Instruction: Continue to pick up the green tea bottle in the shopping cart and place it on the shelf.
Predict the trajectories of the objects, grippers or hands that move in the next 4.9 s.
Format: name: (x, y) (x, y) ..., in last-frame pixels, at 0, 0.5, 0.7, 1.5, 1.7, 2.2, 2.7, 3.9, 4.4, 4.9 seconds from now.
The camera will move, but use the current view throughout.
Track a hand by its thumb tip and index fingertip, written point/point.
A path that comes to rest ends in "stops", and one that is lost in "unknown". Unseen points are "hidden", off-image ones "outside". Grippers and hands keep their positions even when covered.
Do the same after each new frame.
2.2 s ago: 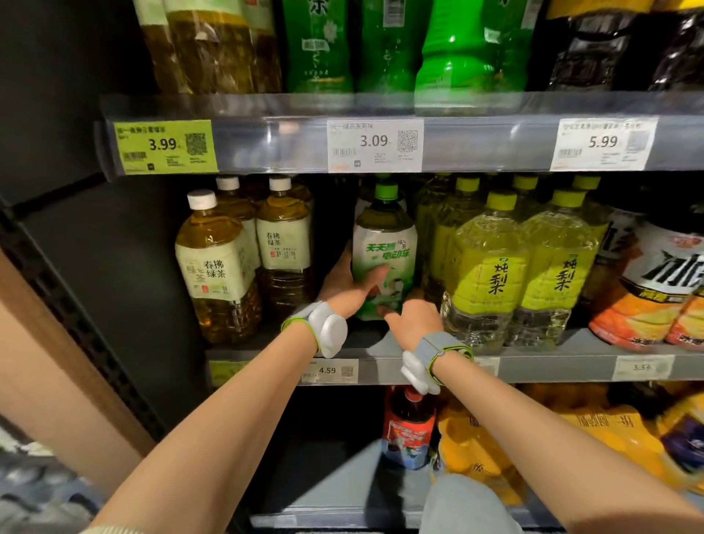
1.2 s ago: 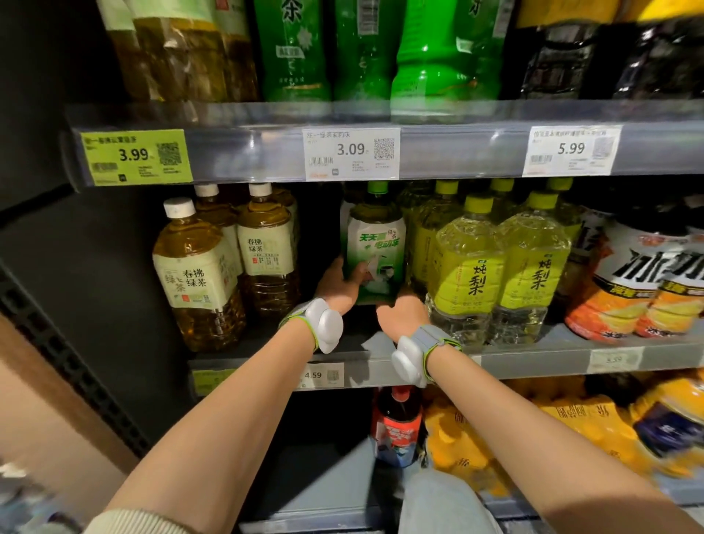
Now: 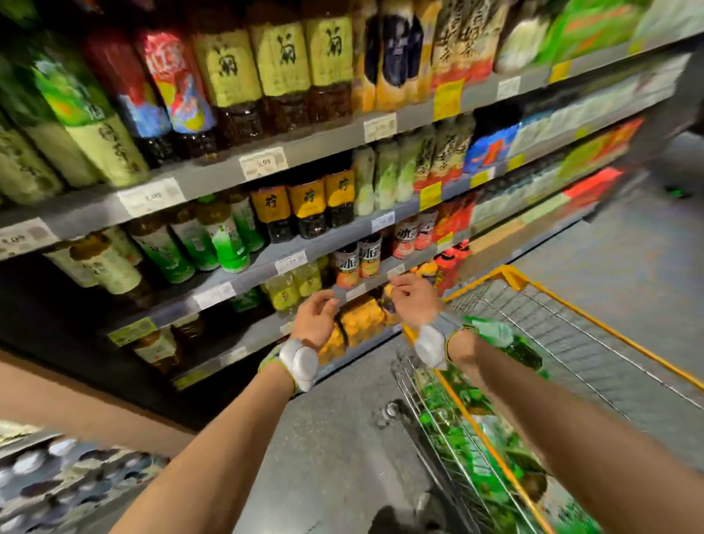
green tea bottle with green cap: hidden (507, 382) (507, 382) (486, 377) (480, 381) (483, 382) (507, 356) (272, 341) (258, 344) (237, 333)
left hand: (337, 299)/(337, 296) (476, 332)/(477, 330) (499, 347)/(491, 344) (449, 351)/(440, 351) (448, 353)/(436, 355) (450, 349)/(440, 354) (465, 325)/(448, 330) (224, 333)/(220, 345) (219, 344)/(215, 345) (203, 334)/(193, 332)
right hand: (392, 289)/(391, 283) (570, 348)/(563, 343) (608, 378)/(594, 376) (534, 389)/(532, 399) (518, 392)/(522, 397) (521, 394)/(521, 405) (552, 363)/(553, 374) (309, 335)/(313, 339) (283, 338)/(291, 323) (256, 345)/(265, 311)

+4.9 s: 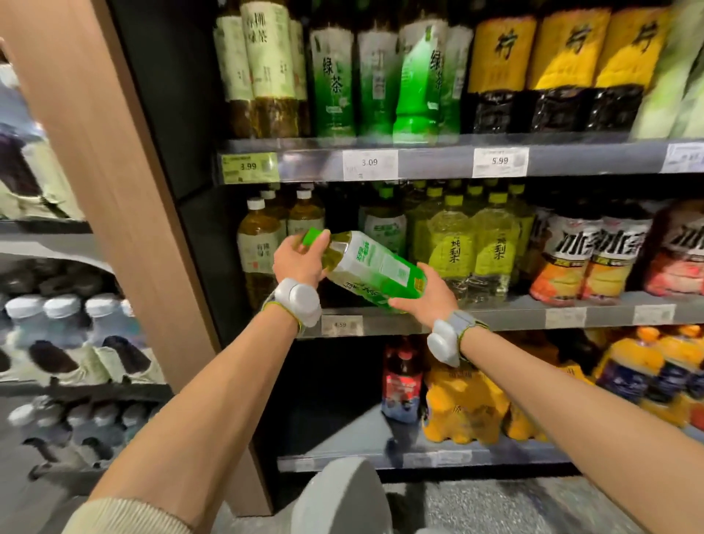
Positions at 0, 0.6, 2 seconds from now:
green tea bottle with green cap: (368, 268) (371, 261) (386, 253)
left hand: (327, 231)/(314, 237) (367, 208)/(346, 200) (387, 262)/(366, 239)
right hand: (387, 301)/(417, 263) (378, 291)/(398, 288) (407, 253)/(403, 220)

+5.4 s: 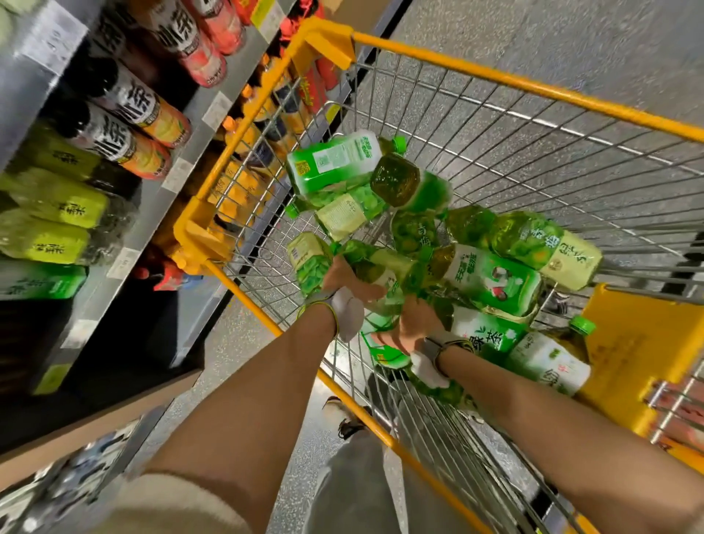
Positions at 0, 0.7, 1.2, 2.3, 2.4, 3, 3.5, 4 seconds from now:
green tea bottle with green cap: (382, 325) (281, 304) outside outside outside outside outside outside
left hand: (380, 286)/(345, 268) (276, 268)/(231, 214) outside outside outside (4, 349)/outside outside (35, 317)/(32, 317)
right hand: (387, 325)/(405, 307) (288, 345)/(341, 255) outside/(75, 352) (26, 381)/outside (24, 376)/outside (33, 352)/(18, 315) (0, 337)/outside outside

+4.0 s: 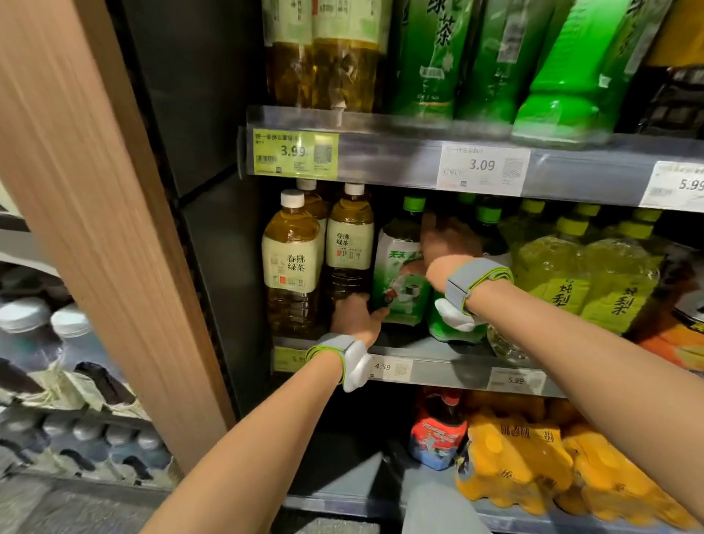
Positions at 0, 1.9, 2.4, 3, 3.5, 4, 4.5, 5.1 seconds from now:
green tea bottle with green cap: (400, 268) hidden hidden (396, 233) stops

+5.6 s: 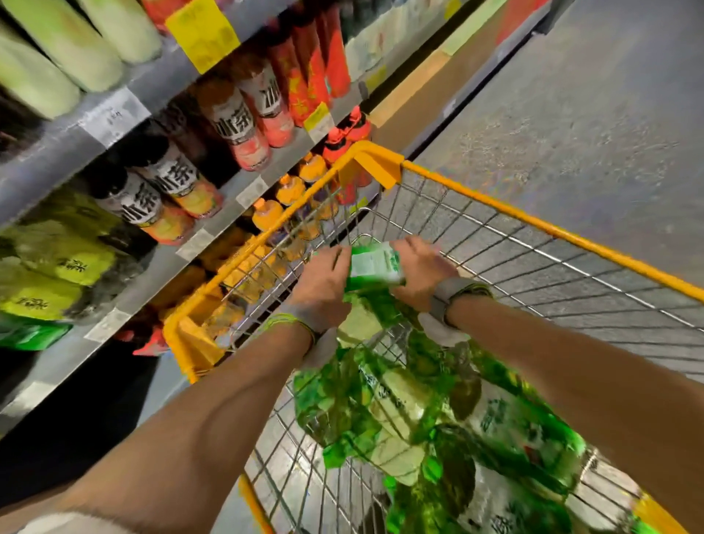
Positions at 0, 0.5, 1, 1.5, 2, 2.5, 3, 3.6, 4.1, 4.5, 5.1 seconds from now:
green tea bottle with green cap: (373, 265) (366, 265) (348, 270) (63, 382) outside outside outside outside outside outside outside
left hand: (348, 301)/(342, 242) (340, 292)/(345, 242) (328, 310)/(317, 231) (31, 469)/outside outside outside outside outside (4, 375)/outside outside outside
right hand: (388, 291)/(394, 247) (388, 272)/(385, 241) (374, 301)/(376, 234) (83, 487)/(112, 265) outside outside outside outside outside outside outside

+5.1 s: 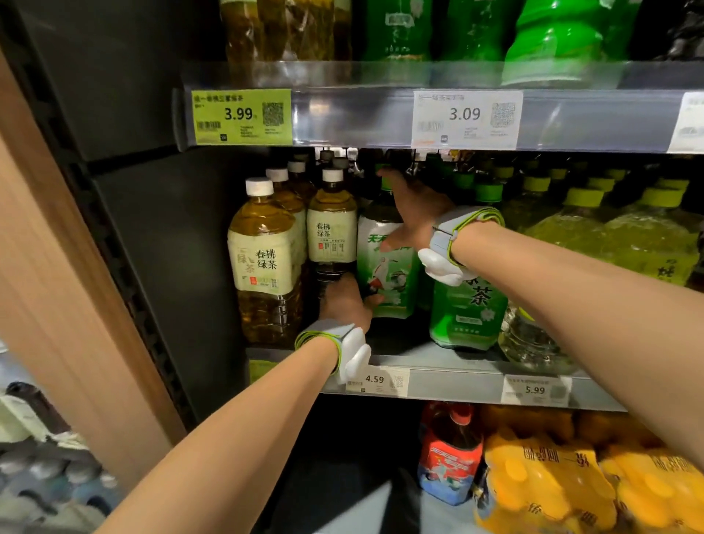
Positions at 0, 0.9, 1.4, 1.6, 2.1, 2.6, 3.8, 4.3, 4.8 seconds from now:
left hand: (379, 295)/(353, 287) (367, 280)/(353, 291) (367, 277)/(363, 291) (389, 258)/(387, 276) outside unknown
right hand: (380, 250)/(377, 171) (395, 231)/(387, 167) (436, 233)/(444, 226) (477, 225)/(478, 219) unknown

